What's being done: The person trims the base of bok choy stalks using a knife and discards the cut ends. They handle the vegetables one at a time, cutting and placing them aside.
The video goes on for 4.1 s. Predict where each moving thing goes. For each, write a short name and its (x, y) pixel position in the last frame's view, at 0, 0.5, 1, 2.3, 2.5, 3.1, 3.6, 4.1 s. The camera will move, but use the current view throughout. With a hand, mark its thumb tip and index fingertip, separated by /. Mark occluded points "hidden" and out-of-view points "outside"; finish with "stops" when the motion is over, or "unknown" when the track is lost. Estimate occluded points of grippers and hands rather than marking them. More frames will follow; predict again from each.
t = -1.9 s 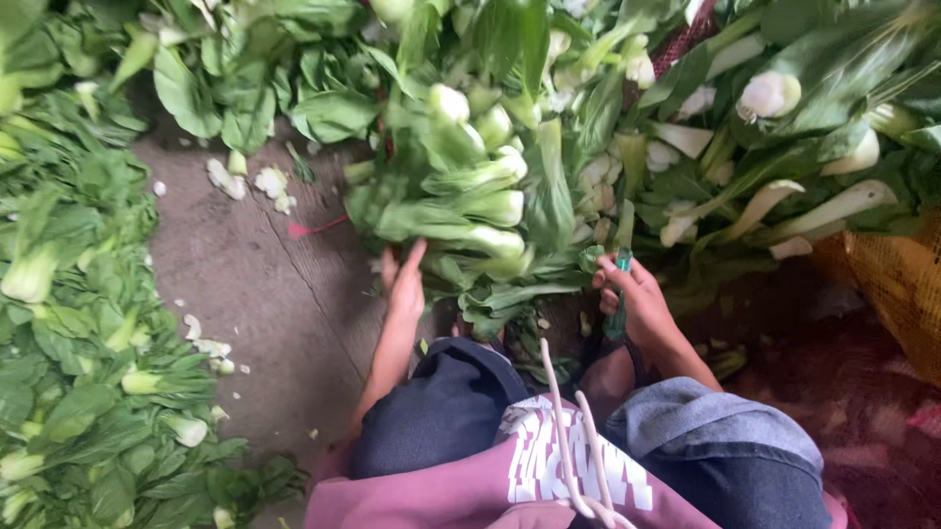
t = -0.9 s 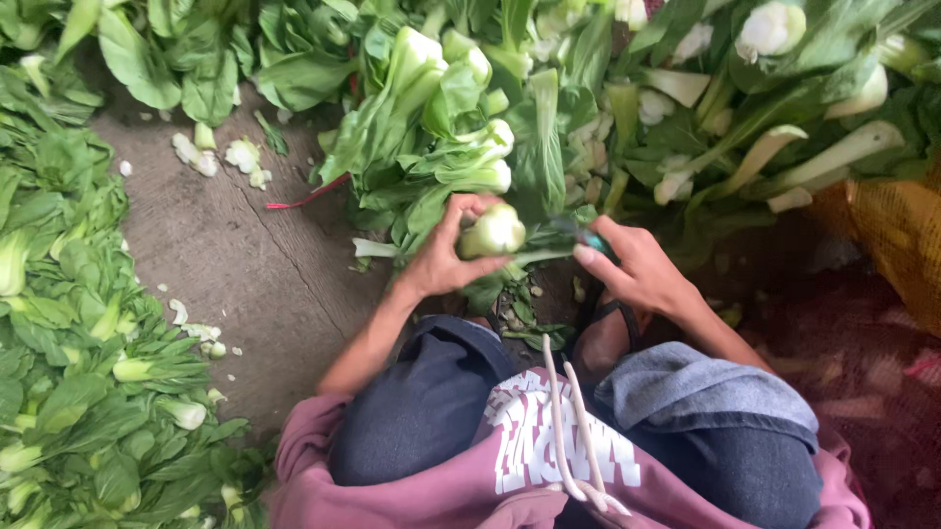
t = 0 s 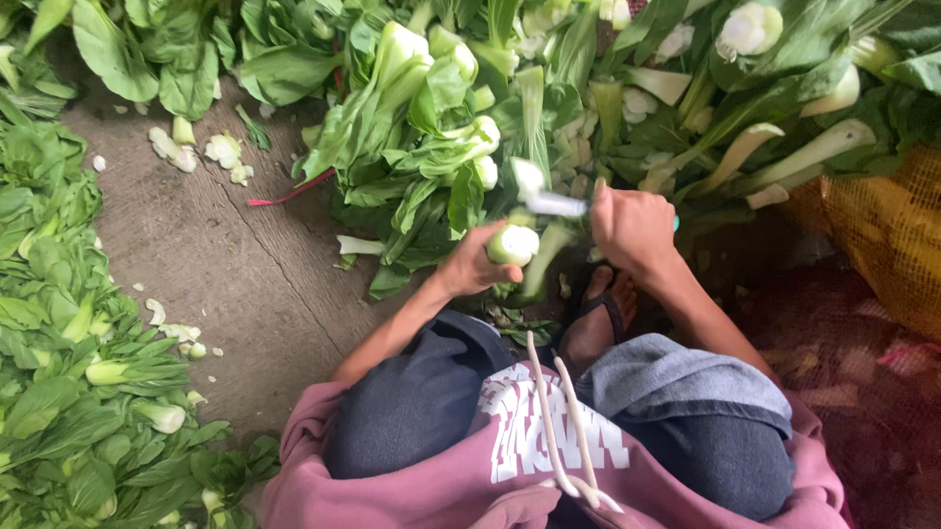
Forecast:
knife with teal handle: (573, 207) (599, 209) (672, 187) (586, 194) (647, 181) (725, 205) (567, 228) (551, 220)
bok choy with round pale base: (512, 245) (575, 221) (644, 205) (590, 225) (626, 243) (683, 224) (569, 256) (554, 235)
small leafy bok choy: (462, 141) (462, 141) (462, 141) (518, 234) (515, 200) (573, 156) (610, 127) (610, 127)
bok choy with white base: (470, 175) (470, 175) (470, 175) (470, 175) (470, 175) (473, 188) (488, 214) (516, 220)
left hand: (513, 272)/(529, 229) (516, 216)/(518, 222) (517, 241)/(512, 225) (525, 270)/(523, 219) (527, 234)/(516, 191) (484, 219)/(469, 175) (504, 259)/(481, 174) (539, 250)/(495, 188)
right hand: (599, 189)/(604, 222) (553, 246)/(576, 204) (612, 228)/(641, 189) (574, 251)/(598, 208) (604, 267)/(609, 223) (652, 240)/(688, 198) (559, 279)/(569, 222) (549, 241)/(567, 207)

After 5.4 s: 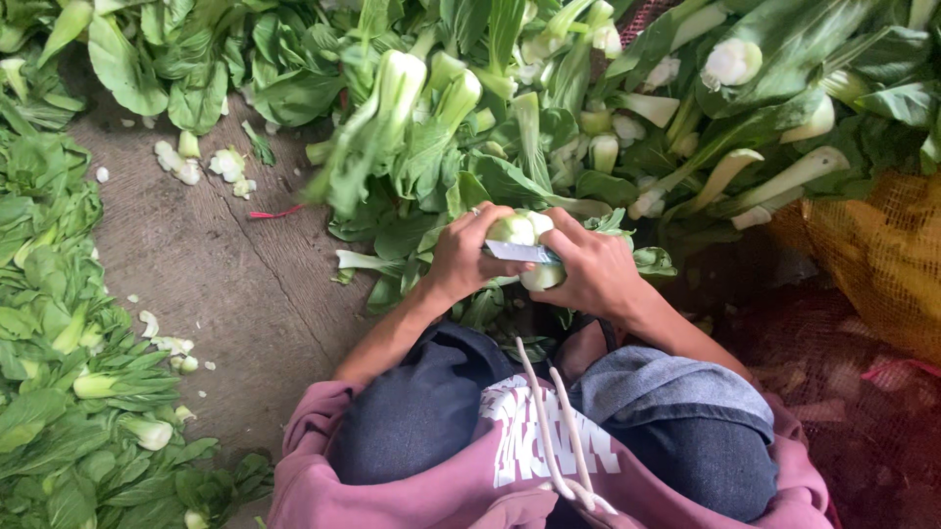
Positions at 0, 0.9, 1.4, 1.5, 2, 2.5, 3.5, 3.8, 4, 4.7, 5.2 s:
knife with teal handle: (531, 253) (646, 156) (641, 205) (605, 216) (563, 232) (592, 215) (684, 169) (691, 121) (631, 114) (583, 210) (615, 217)
bok choy with round pale base: (541, 275) (636, 215) (624, 244) (595, 251) (570, 266) (587, 245) (678, 220) (684, 158) (605, 151) hidden hidden
bok choy with white base: (515, 232) (603, 200) (601, 207) (579, 211) (563, 223) (572, 219) hidden hidden hidden hidden hidden
slender bok choy: hidden (486, 231) (577, 241) (554, 243) (534, 259) (557, 244) hidden hidden hidden hidden hidden
pale green bok choy: (451, 106) (451, 106) (495, 138) (512, 175) (538, 210) (531, 237) (633, 220) (621, 148) (547, 149) hidden hidden
small bok choy: hidden hidden hidden hidden hidden (556, 170) (508, 152) (572, 119) (534, 123) hidden hidden
large long-leaved bok choy: (393, 91) (393, 91) (393, 91) (393, 91) (393, 91) (393, 91) (393, 91) (393, 91) (393, 91) (393, 91) (405, 58)
left hand: (536, 271)/(511, 215) (506, 204)/(482, 222) (496, 167)/(488, 143) (511, 205)/(510, 186) (534, 240)/(536, 208) (516, 260)/(531, 228) (526, 175)/(500, 155) (563, 179)/(571, 153) (571, 210)/(571, 151) outside (436, 79)/(380, 36)
right hand: (536, 287)/(547, 243) (678, 217)/(611, 178) (592, 263)/(628, 202) (580, 265)/(605, 198) (564, 278)/(578, 216) (575, 263)/(595, 213) (674, 241)/(657, 184) (645, 180)/(653, 119) (577, 134)/(573, 100) (575, 199)/(564, 208) (603, 233)/(584, 229)

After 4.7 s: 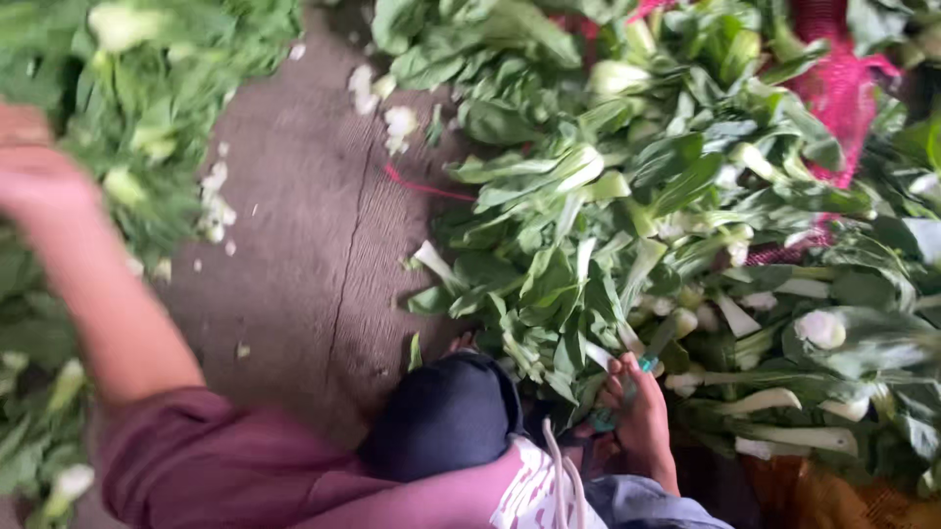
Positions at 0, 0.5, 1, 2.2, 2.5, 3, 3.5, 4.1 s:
knife with teal handle: (635, 376) (661, 400) (609, 370) (806, 420) (793, 433) (732, 426) (631, 386) (679, 392)
large long-leaved bok choy: (570, 172) (580, 181) (590, 322) (736, 428) (727, 448) (694, 439) (624, 408) (652, 398)
plump bok choy: (620, 79) (620, 79) (620, 79) (620, 79) (618, 101) (586, 191) (613, 334) (606, 354)
left hand: (19, 118)/(47, 91) (589, 209)/(572, 155) (588, 373)/(592, 293) (587, 325)/(601, 321) (625, 104)/(598, 65) (590, 214)/(570, 161) (608, 383)/(624, 319) (593, 375)/(613, 343)
right hand: (635, 364)/(620, 363) (646, 405)/(629, 392) (643, 373)/(636, 384) (761, 457)/(740, 403) (741, 480)/(735, 420) (657, 456)/(694, 411) (607, 421)/(648, 378) (619, 410)/(662, 378)

